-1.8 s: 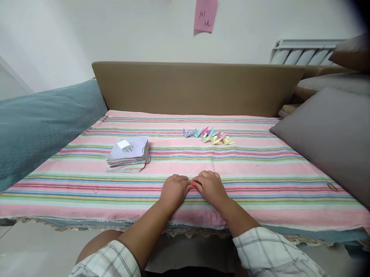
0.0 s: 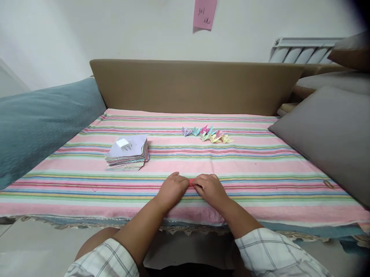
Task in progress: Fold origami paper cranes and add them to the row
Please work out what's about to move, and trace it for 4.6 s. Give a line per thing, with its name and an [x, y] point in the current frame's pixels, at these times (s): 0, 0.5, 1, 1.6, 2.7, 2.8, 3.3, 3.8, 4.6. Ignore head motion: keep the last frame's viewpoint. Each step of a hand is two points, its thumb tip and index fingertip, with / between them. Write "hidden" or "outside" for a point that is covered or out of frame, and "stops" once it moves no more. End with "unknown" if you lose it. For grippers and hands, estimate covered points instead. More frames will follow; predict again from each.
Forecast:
red origami paper: [192, 182] [191, 183] [191, 183] [188, 183] [190, 184] [189, 183] [184, 184] [189, 183] [196, 182]
left hand: [187, 185]/[188, 188] [186, 187]/[189, 189] [185, 188]/[190, 188] [177, 185]/[183, 180] [193, 208]/[193, 184] [193, 208]/[193, 184] [180, 207]/[177, 183] [199, 211]/[194, 181] [192, 183]/[190, 184]
right hand: [195, 184]/[193, 187] [195, 186]/[194, 190] [196, 189]/[192, 188] [198, 189]/[192, 188] [187, 205]/[188, 181] [187, 205]/[189, 180] [187, 205]/[188, 181] [189, 204]/[188, 181] [196, 182]/[197, 178]

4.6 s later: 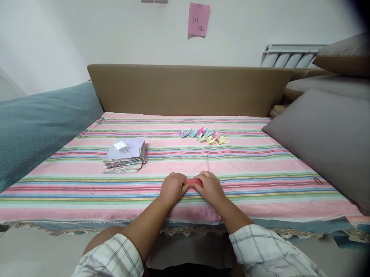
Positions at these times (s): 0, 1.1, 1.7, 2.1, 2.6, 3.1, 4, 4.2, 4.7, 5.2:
red origami paper: [193, 182] [186, 178] [186, 178] [187, 180] [186, 181] [188, 181] [186, 184] [187, 184] [187, 185] [188, 187]
left hand: [189, 184]/[187, 185] [186, 173]/[182, 174] [184, 181]/[184, 174] [185, 185]/[184, 176] [184, 181]/[182, 176] [187, 185]/[186, 178] [188, 181]/[185, 184] [187, 180]/[182, 181] [187, 180]/[182, 184] [187, 182]/[185, 176]
right hand: [193, 183]/[194, 178] [188, 177]/[193, 172] [189, 178]/[189, 174] [191, 177]/[189, 174] [190, 182]/[186, 175] [192, 178]/[188, 177] [188, 180]/[190, 183] [188, 179]/[189, 182] [187, 179]/[191, 184] [187, 179]/[187, 180]

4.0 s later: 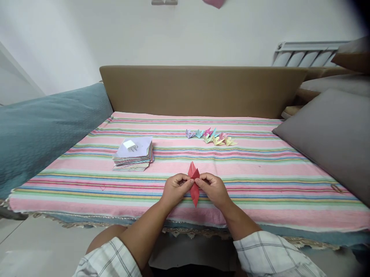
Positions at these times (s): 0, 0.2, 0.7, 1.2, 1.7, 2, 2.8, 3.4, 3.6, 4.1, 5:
red origami paper: [194, 184] [195, 184] [195, 185] [195, 187] [192, 189] [193, 192] [196, 194] [197, 192] [196, 192] [191, 183] [195, 172]
left hand: [196, 181]/[192, 184] [194, 180]/[190, 181] [195, 180]/[189, 184] [195, 182]/[192, 176] [192, 178]/[190, 183] [193, 180]/[192, 186] [202, 189]/[198, 190] [204, 188]/[200, 189] [202, 186]/[196, 191] [193, 177]/[189, 182] [196, 180]/[194, 175]
right hand: [196, 180]/[197, 183] [196, 179]/[197, 182] [195, 179]/[199, 184] [194, 179]/[194, 180] [193, 181]/[195, 182] [195, 179]/[197, 184] [198, 176]/[201, 184] [200, 173]/[202, 182] [200, 172]/[201, 181] [194, 179]/[194, 181] [196, 178]/[196, 177]

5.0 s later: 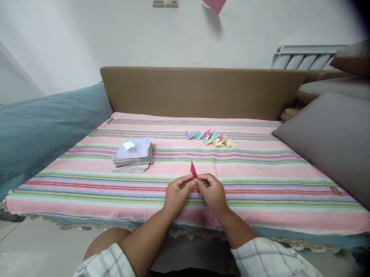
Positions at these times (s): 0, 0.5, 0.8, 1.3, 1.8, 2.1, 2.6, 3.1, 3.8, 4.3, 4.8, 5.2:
red origami paper: [194, 174] [190, 182] [191, 187] [193, 190] [193, 189] [193, 187] [192, 181] stops
left hand: [195, 183]/[194, 177] [190, 177]/[186, 178] [191, 181]/[185, 181] [191, 188]/[194, 189] [194, 202]/[193, 193] [190, 193]/[190, 194] [193, 188]/[191, 194] [191, 186]/[189, 188] [191, 186]/[189, 187] [190, 185]/[187, 186] [192, 186]/[192, 182] [192, 186]/[192, 182]
right hand: [196, 180]/[195, 179] [196, 184]/[189, 181] [197, 187]/[189, 182] [198, 188]/[193, 189] [199, 191]/[195, 192] [199, 191]/[196, 192] [196, 185]/[196, 190] [196, 185]/[197, 189] [196, 185]/[198, 190] [196, 185]/[200, 191] [196, 185]/[194, 181] [196, 185]/[192, 179]

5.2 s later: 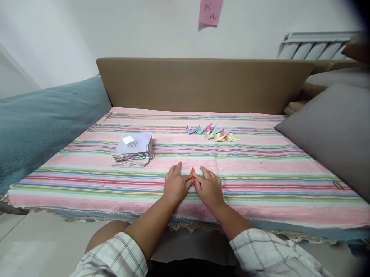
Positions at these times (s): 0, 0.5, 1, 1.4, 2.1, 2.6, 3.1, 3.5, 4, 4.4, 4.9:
left hand: [193, 181]/[192, 176] [193, 181]/[192, 174] [192, 181]/[192, 175] [192, 181]/[191, 174] [195, 178]/[194, 178] [198, 178]/[195, 179] [200, 181]/[197, 186] [201, 182]/[196, 189] [198, 178]/[194, 182] [193, 172]/[192, 175] [193, 173]/[193, 176]
right hand: [197, 180]/[192, 174] [197, 179]/[193, 174] [203, 187]/[195, 185] [200, 180]/[197, 174] [196, 176]/[198, 173] [196, 177]/[195, 168] [198, 174]/[196, 178] [198, 172]/[199, 175] [203, 167]/[199, 171] [196, 175]/[194, 172] [197, 175]/[196, 174]

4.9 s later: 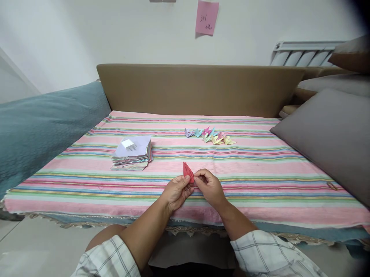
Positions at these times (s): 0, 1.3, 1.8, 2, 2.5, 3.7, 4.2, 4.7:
red origami paper: [188, 173] [196, 173] [194, 174] [193, 174] [193, 174] [194, 173] [192, 173] [196, 177]
left hand: [192, 175]/[191, 179] [197, 181]/[200, 179] [194, 178]/[195, 182] [194, 179]/[194, 184] [195, 179]/[194, 185] [194, 181]/[190, 170] [194, 178]/[190, 180] [196, 182]/[194, 187]

